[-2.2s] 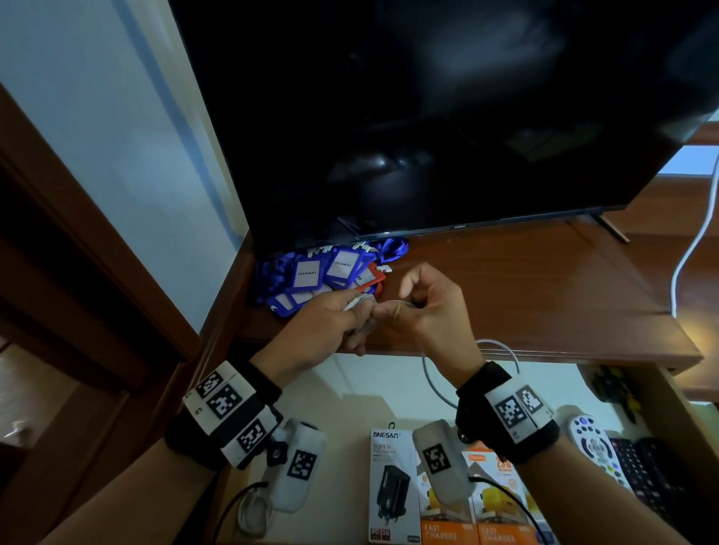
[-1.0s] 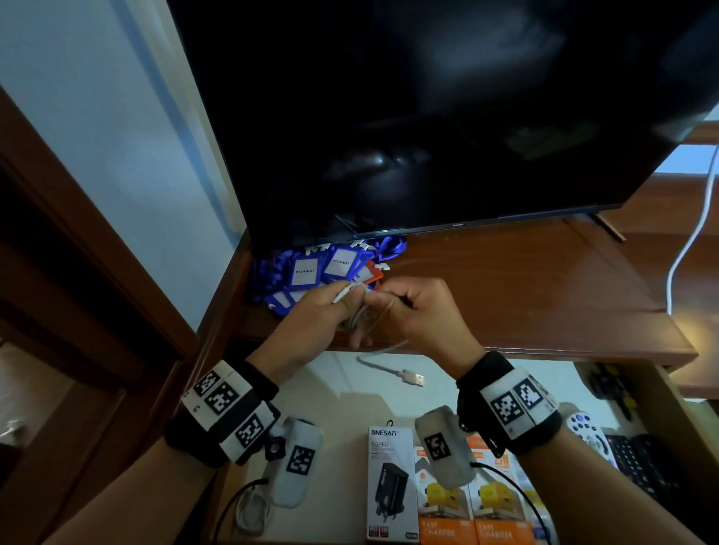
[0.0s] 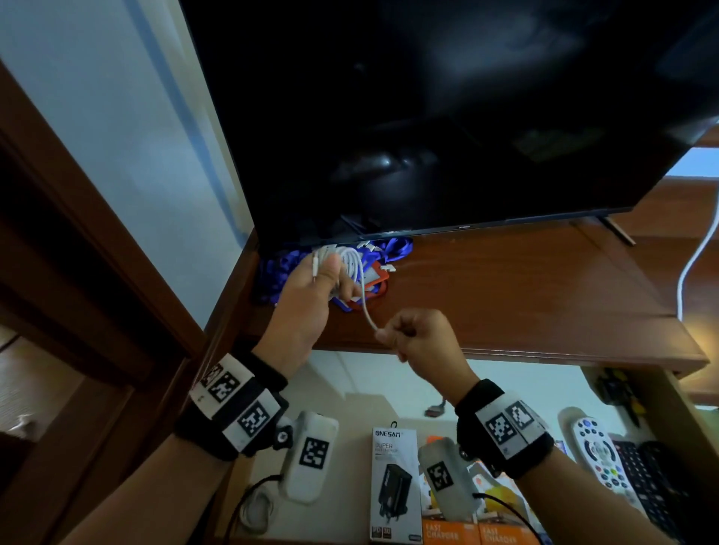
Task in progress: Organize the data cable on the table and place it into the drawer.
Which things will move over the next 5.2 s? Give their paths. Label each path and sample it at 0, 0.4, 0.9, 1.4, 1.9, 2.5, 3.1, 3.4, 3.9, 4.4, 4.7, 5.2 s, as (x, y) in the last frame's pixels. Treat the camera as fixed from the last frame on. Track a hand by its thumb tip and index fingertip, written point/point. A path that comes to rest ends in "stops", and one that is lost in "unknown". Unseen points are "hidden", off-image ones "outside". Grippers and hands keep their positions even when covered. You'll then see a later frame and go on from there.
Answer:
white data cable: (343, 273) (363, 306) (363, 347) (352, 360) (345, 352) (357, 329) (350, 339) (351, 342) (328, 325) (313, 329) (310, 341) (291, 340)
left hand: (333, 251)/(350, 283) (374, 299)/(374, 317) (372, 321)/(373, 350) (362, 329)/(368, 316) (345, 357)/(361, 332) (346, 331)/(357, 303) (346, 338)/(348, 316) (353, 339)/(357, 318) (328, 321)/(330, 302) (312, 328)/(315, 312) (310, 344)/(316, 341) (295, 344)/(300, 340)
right hand: (377, 331)/(388, 341) (374, 312)/(391, 309) (359, 344)/(354, 316) (353, 349)/(357, 344) (358, 348)/(355, 331) (368, 316)/(356, 321) (359, 347)/(356, 341) (355, 354)/(355, 343) (348, 340)/(350, 345) (342, 342)/(342, 349) (331, 344)/(337, 350) (310, 345)/(301, 348)

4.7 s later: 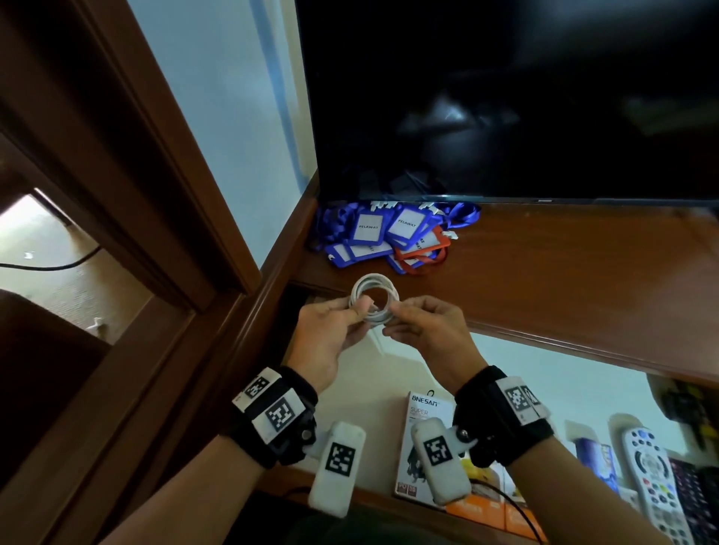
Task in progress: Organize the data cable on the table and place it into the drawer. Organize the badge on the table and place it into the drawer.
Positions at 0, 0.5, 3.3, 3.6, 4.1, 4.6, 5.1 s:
white data cable: (374, 298) (353, 294) (310, 406) (310, 404) (311, 401) (311, 401) hidden
blue badge with lanyard: (407, 225) (407, 225) (395, 225) (413, 208) (516, 145) (637, 167) (509, 299)
left hand: (369, 301)/(374, 299) (353, 298)/(359, 295) (320, 389)/(332, 375) (352, 300)/(356, 291) (376, 287)/(386, 250) (384, 266)/(381, 235) (521, 271)/(522, 276)
right hand: (391, 305)/(395, 311) (367, 302)/(358, 303) (387, 227)/(400, 236) (427, 213)/(423, 214) (532, 153)/(523, 155) (630, 185)/(631, 179) (523, 318)/(524, 311)

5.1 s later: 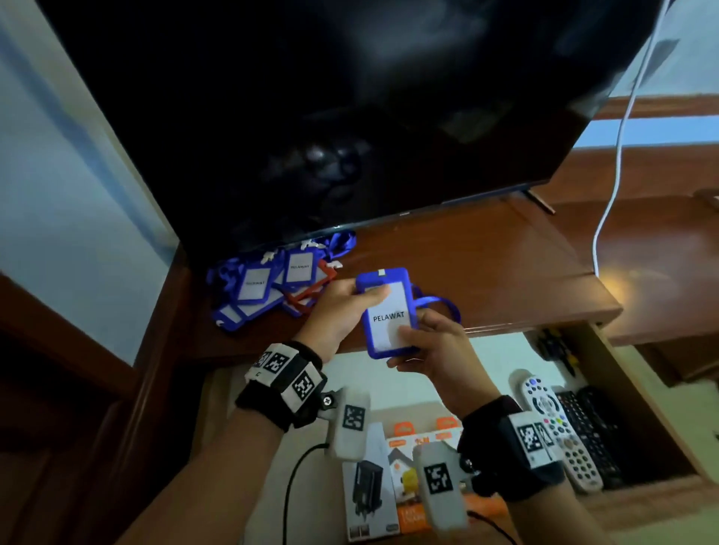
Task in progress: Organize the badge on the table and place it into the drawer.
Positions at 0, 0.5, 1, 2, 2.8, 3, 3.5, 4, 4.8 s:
blue badge with lanyard: (388, 314) (433, 386) (394, 339) (363, 333) (401, 393) (405, 392) (340, 315) (382, 403) (358, 351)
left hand: (386, 288)/(389, 292) (432, 356)/(434, 330) (371, 322)/(350, 304) (344, 351)/(344, 353) (366, 386)/(371, 376) (368, 384)/(380, 371) (318, 334)/(322, 323) (356, 396)/(354, 392) (337, 371)/(343, 359)
right hand: (399, 330)/(397, 323) (450, 302)/(420, 304) (417, 348)/(426, 364) (413, 349)/(415, 384) (397, 329)/(411, 344) (393, 342)/(414, 358) (354, 360)/(368, 384) (374, 372)/(392, 388) (350, 382)/(345, 385)

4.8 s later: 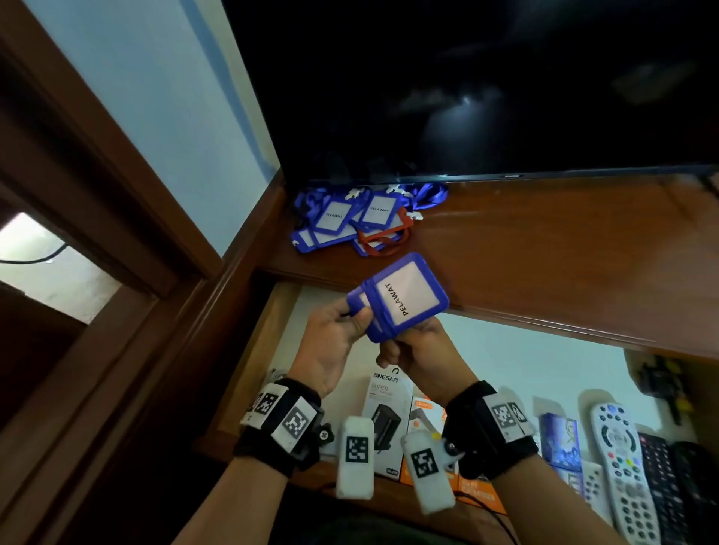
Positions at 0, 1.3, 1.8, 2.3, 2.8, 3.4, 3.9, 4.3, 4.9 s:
blue badge with lanyard: (399, 297) (328, 417) (338, 425) stops
blue badge with lanyard: (380, 210) (371, 202) (380, 193) (402, 215) (515, 150) (634, 186) (513, 291) (493, 328) (459, 307)
left hand: (372, 309)/(382, 300) (357, 408)/(349, 388) (360, 382)/(361, 369) (383, 222)/(399, 240) (381, 270)/(380, 244) (389, 258)/(382, 233) (512, 273)/(521, 259) (491, 306)/(502, 279) (430, 294)/(411, 256)
right hand: (383, 324)/(376, 324) (376, 209)/(405, 211) (394, 200)/(394, 207) (425, 229)/(418, 230) (533, 177)/(523, 171) (635, 217)/(625, 206) (505, 308)/(495, 303) (541, 276)/(497, 278) (469, 310)/(470, 332)

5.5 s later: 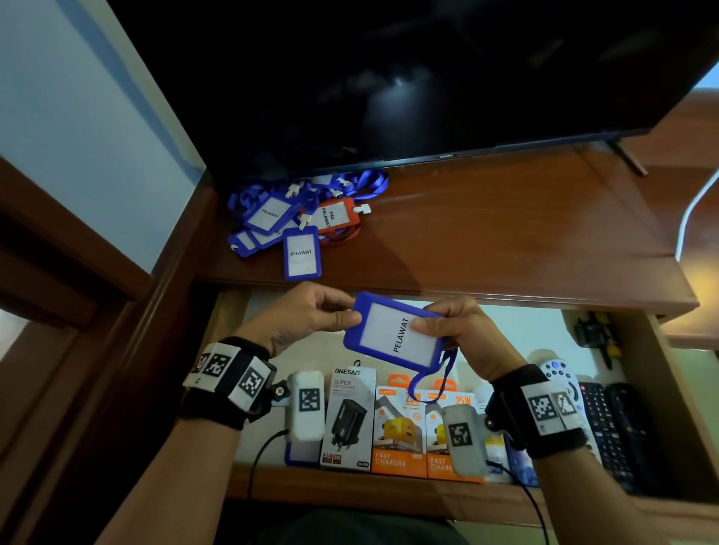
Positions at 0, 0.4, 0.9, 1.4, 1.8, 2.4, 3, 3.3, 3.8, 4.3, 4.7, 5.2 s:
blue badge with lanyard: (395, 333) (389, 330) (345, 269) (387, 333) (386, 347) (356, 280) (388, 375) (398, 374) (383, 302) (280, 325) (249, 417) (255, 425)
left hand: (359, 318)/(365, 306) (363, 339)/(370, 332) (317, 283)/(323, 286) (367, 326)/(369, 332) (363, 336)/(372, 328) (330, 287)/(333, 292) (366, 354)/(365, 355) (365, 352)/(375, 349) (350, 304)/(368, 292) (264, 329)/(268, 321) (264, 392)/(260, 390) (277, 397)/(278, 391)
right hand: (407, 323)/(410, 333) (401, 309)/(405, 319) (397, 299)/(401, 329) (380, 290)/(381, 306) (398, 302)/(406, 316) (349, 323)/(354, 347) (381, 322)/(392, 340) (387, 337)/(400, 352) (365, 305)/(372, 314) (340, 317)/(330, 326) (311, 259)/(319, 255) (282, 253)/(328, 246)

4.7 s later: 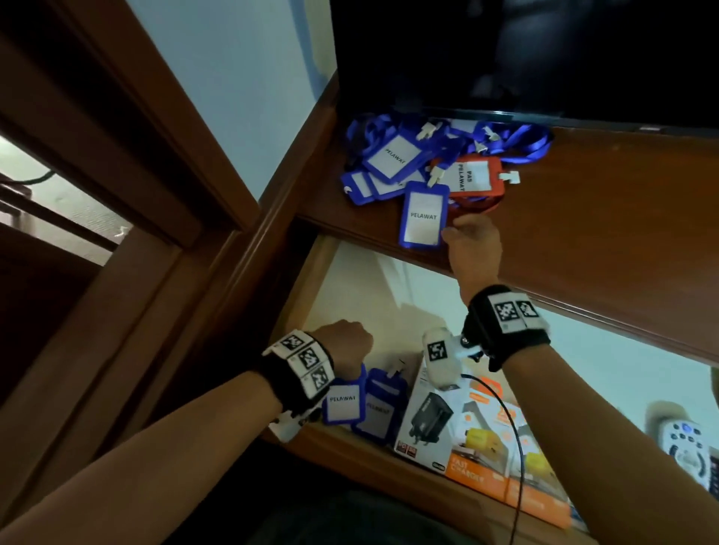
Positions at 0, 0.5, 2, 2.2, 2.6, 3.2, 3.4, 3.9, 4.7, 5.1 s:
blue badge with lanyard: (344, 396) (341, 398) hidden hidden (371, 423) (371, 423) (371, 423) (371, 423) (371, 423) hidden
blue badge with lanyard: (424, 217) (428, 213) (470, 362) (464, 372) (458, 324) (418, 270) (394, 252) (492, 322) (496, 368) (506, 358)
left hand: (352, 362)/(348, 358) (357, 364)/(358, 356) (472, 337)/(480, 306) (470, 350)/(484, 316) (471, 307)/(483, 274) (442, 248)/(438, 211) (415, 231)/(405, 199) (495, 297)/(509, 274) (471, 316)/(472, 320) (496, 333)/(487, 329)
right hand: (441, 230)/(450, 227) (403, 211)/(457, 214) (502, 281)/(482, 266) (507, 273)/(469, 272) (526, 290)/(541, 294) (496, 276)/(502, 278) (535, 277)/(532, 285) (551, 282)/(500, 287) (523, 351)/(510, 365) (519, 338)/(516, 359)

